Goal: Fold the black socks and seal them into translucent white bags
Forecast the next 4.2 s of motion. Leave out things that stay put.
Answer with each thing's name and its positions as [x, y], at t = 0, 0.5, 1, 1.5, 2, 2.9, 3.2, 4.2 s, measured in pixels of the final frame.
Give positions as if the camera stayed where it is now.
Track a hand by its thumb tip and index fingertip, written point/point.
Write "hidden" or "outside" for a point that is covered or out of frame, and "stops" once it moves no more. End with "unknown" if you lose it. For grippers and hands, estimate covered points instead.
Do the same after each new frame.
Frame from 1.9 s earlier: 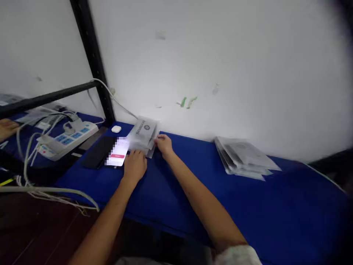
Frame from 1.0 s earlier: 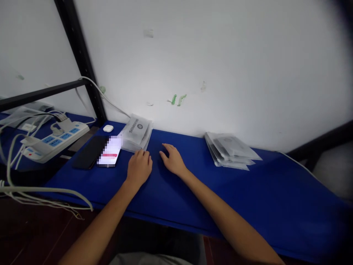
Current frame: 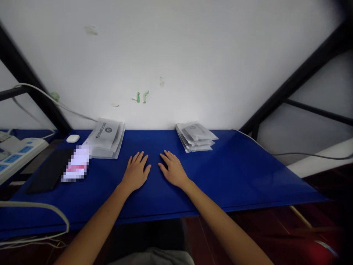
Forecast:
translucent white ROCKBROS zip bag: [197, 132] [197, 132] [199, 132] [198, 132] [194, 132] [149, 156] stops
right hand: [159, 164]/[159, 154] [161, 165]/[161, 156] [215, 138]/[215, 134] [216, 136]/[212, 139] [213, 136]/[210, 137] [170, 162]/[168, 161] stops

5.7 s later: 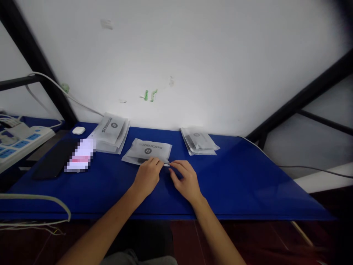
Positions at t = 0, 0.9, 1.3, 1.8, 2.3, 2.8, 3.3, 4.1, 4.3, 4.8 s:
translucent white ROCKBROS zip bag: [147, 152] [148, 153] [148, 156] [150, 157] [154, 156] [155, 159] [157, 159] [156, 161] [156, 162] [158, 164]
left hand: [159, 165]/[163, 168] [161, 169]/[162, 171] [159, 170]/[158, 173] [152, 169]/[153, 171] [133, 167]/[135, 167] [135, 171]/[136, 169] [154, 149]/[151, 142] [143, 150]/[139, 149] [143, 150]/[138, 149] [138, 150]/[138, 148]
right hand: [171, 168]/[167, 165] [174, 168]/[168, 169] [171, 169]/[166, 168] [174, 169]/[169, 170] [177, 167]/[174, 169] [176, 170]/[174, 165] [164, 150]/[163, 147] [169, 150]/[170, 146] [169, 150]/[170, 147] [172, 150]/[173, 146]

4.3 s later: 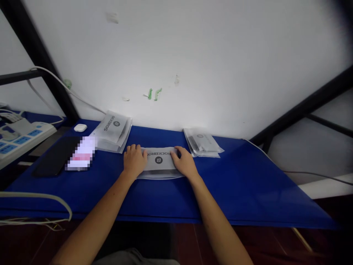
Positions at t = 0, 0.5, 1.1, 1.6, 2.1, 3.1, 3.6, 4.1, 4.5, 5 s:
translucent white ROCKBROS zip bag: [158, 163] [160, 165] [160, 165] [160, 166] [160, 165] [159, 166] [151, 173] [151, 173] [146, 169] [149, 172]
left hand: [145, 150]/[140, 149] [140, 150]/[140, 148] [139, 152]/[139, 151] [139, 152]/[140, 151] [138, 152]/[140, 152] [138, 152]/[139, 152] [126, 164]/[125, 166] [139, 166]/[138, 165] [142, 149]/[139, 147] [139, 147]/[141, 149]
right hand: [172, 152]/[173, 147] [175, 151]/[176, 147] [176, 154]/[175, 148] [176, 151]/[175, 150] [176, 151]/[175, 151] [175, 152]/[173, 150] [175, 159]/[173, 156] [171, 168]/[169, 166] [164, 158]/[164, 158] [162, 158]/[162, 160]

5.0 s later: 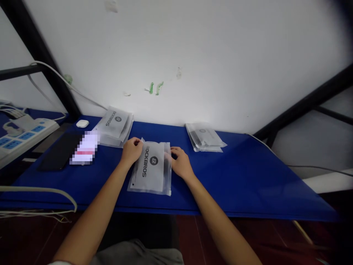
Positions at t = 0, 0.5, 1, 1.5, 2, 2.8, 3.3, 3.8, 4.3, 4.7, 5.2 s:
translucent white ROCKBROS zip bag: [151, 166] [143, 171] [130, 173] [113, 173] [101, 175] stops
black fabric sock: hidden [164, 166] [162, 163] [160, 164] [160, 163] [159, 166] [175, 168] [178, 161] [189, 140] [181, 158] [176, 146]
left hand: [141, 142]/[143, 144] [124, 147]/[127, 150] [135, 154]/[131, 144] [138, 172]/[138, 161] [131, 170]/[130, 159] [151, 168]/[154, 158] [156, 169]/[155, 159] [162, 165]/[155, 152] [167, 155]/[151, 132] [167, 163]/[168, 157] [160, 158]/[160, 157]
right hand: [164, 153]/[164, 155] [167, 159]/[168, 162] [173, 153]/[172, 148] [164, 161]/[161, 150] [166, 160]/[163, 149] [163, 167]/[158, 166] [194, 163]/[190, 162] [188, 139]/[183, 141] [208, 96]/[208, 99] [192, 119]/[189, 124] [199, 113]/[195, 117]

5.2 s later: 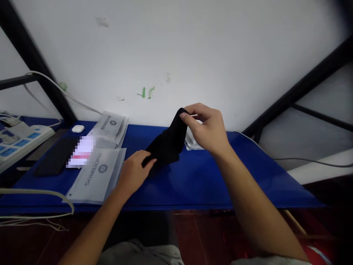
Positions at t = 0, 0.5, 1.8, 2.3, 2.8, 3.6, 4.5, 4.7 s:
black fabric sock: [167, 144] [161, 168] [157, 164] [160, 168] [156, 169] [158, 151] [155, 161] [161, 165]
left hand: [153, 156]/[153, 156] [139, 169]/[140, 160] [148, 185]/[154, 183] [140, 169]/[139, 163] [132, 156]/[134, 159] [138, 109]/[132, 97] [136, 172]/[144, 170] [142, 173]/[148, 169]
right hand: [183, 113]/[181, 117] [194, 140]/[190, 137] [166, 185]/[166, 183] [183, 183]/[174, 186] [183, 157]/[181, 158] [196, 133]/[193, 132] [195, 159]/[194, 163] [202, 155]/[202, 160]

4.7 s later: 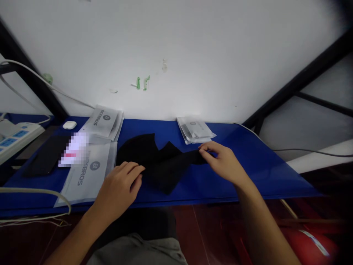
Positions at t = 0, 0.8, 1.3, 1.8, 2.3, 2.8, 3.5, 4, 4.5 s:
black fabric sock: [157, 162] [159, 166] [165, 166] [159, 164] [156, 163] [151, 159] [151, 156] [148, 154] [148, 154]
left hand: [137, 171]/[144, 166] [152, 185]/[160, 185] [187, 203]/[195, 191] [133, 160]/[128, 156] [139, 162]/[133, 157] [133, 161]/[123, 160] [142, 160]/[134, 151] [146, 171]/[142, 153] [149, 181]/[148, 162]
right hand: [201, 150]/[200, 154] [200, 167]/[190, 165] [208, 138]/[195, 133] [181, 163]/[179, 156] [173, 158]/[180, 152] [167, 153]/[169, 143] [162, 146]/[167, 138] [161, 163]/[161, 148] [162, 180]/[160, 162]

